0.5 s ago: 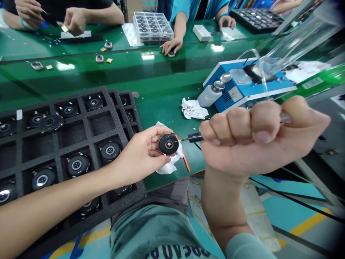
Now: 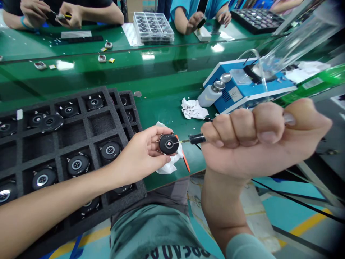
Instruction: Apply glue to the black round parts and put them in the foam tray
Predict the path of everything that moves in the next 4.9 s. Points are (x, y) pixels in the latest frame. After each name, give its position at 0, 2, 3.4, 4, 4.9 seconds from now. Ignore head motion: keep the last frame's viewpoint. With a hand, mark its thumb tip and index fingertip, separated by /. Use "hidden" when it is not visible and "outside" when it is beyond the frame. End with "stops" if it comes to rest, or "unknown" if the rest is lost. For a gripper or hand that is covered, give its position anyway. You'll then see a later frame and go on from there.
black round watch case: (169, 145) (169, 143) (170, 135) (177, 139) (176, 135)
glue syringe: (240, 129) (283, 123) (187, 123) stops
black cable with metal tip: (201, 149) (201, 149) (243, 161) (260, 155) (246, 139)
left hand: (176, 163)/(174, 136) (178, 162)/(173, 134) (183, 153)/(173, 126) (191, 157)/(183, 130) (191, 154)/(182, 128)
right hand: (324, 102)/(263, 143) (334, 100)/(329, 112) (260, 146)/(256, 142) (218, 153)/(218, 150) (216, 140)/(216, 138)

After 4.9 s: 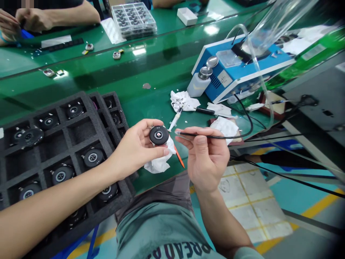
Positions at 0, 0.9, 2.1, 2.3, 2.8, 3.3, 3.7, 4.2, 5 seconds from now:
black round watch case: (158, 135) (166, 142) (160, 134) (160, 132) (157, 134) stops
black cable with metal tip: (213, 137) (234, 158) (234, 144) (233, 151) hidden hidden hidden hidden (202, 143)
left hand: (174, 154)/(165, 127) (180, 162)/(172, 132) (176, 152)/(166, 122) (172, 150)/(163, 119) (170, 152)/(163, 121) stops
right hand: (198, 136)/(199, 134) (175, 137)/(172, 137) (246, 130)/(240, 138) (220, 142)/(216, 144) (195, 136)/(192, 134) (191, 135)/(189, 133) (192, 134)/(190, 134) (192, 135)/(189, 133) (189, 137)/(188, 136)

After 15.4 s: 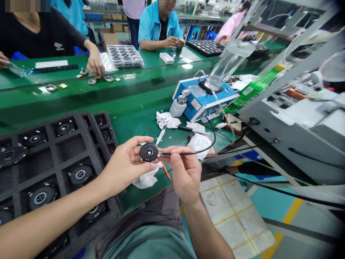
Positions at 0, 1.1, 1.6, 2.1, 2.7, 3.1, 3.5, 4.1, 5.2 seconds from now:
black round watch case: (149, 153) (148, 153) (149, 153) (149, 153) (139, 141) (141, 146) (143, 148) (148, 152) (149, 154)
glue syringe: (161, 135) (161, 135) (161, 135) (161, 135) (161, 135) (158, 135) (180, 116) (195, 134) (190, 135)
black cable with metal tip: (190, 153) (188, 154) (189, 154) (189, 155) (190, 161) (172, 158) stops
left hand: (163, 167)/(154, 142) (163, 168)/(154, 143) (164, 167)/(155, 143) (163, 168)/(155, 143) (154, 152)/(141, 132) (155, 155)/(144, 135) (154, 160)/(147, 138) (158, 169)/(154, 142) (158, 170)/(155, 143)
right hand: (174, 155)/(172, 153) (174, 155)/(172, 154) (174, 155)/(172, 154) (173, 155)/(172, 154) (173, 157)/(165, 157) (159, 139)/(154, 142) (183, 114)/(185, 114) (233, 98)/(215, 143) (227, 114)/(204, 145)

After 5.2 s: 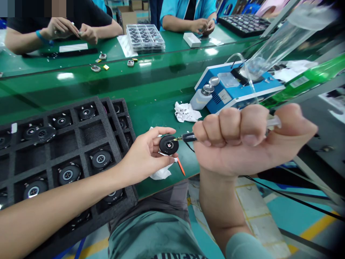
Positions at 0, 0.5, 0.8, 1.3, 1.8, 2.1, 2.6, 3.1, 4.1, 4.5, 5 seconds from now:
glue syringe: (232, 129) (235, 131) (239, 132) (239, 135) (239, 137) (237, 138) (227, 139) (222, 140) (223, 132) (252, 129) (204, 105)
right hand: (315, 103)/(249, 144) (319, 104)/(256, 145) (322, 105)/(259, 146) (323, 115)/(258, 153) (323, 124)/(258, 154) (334, 127)/(257, 154) (298, 114)/(252, 154) (282, 108)/(248, 154) (339, 110)/(245, 145) outside/(287, 143) (192, 106)/(191, 109)

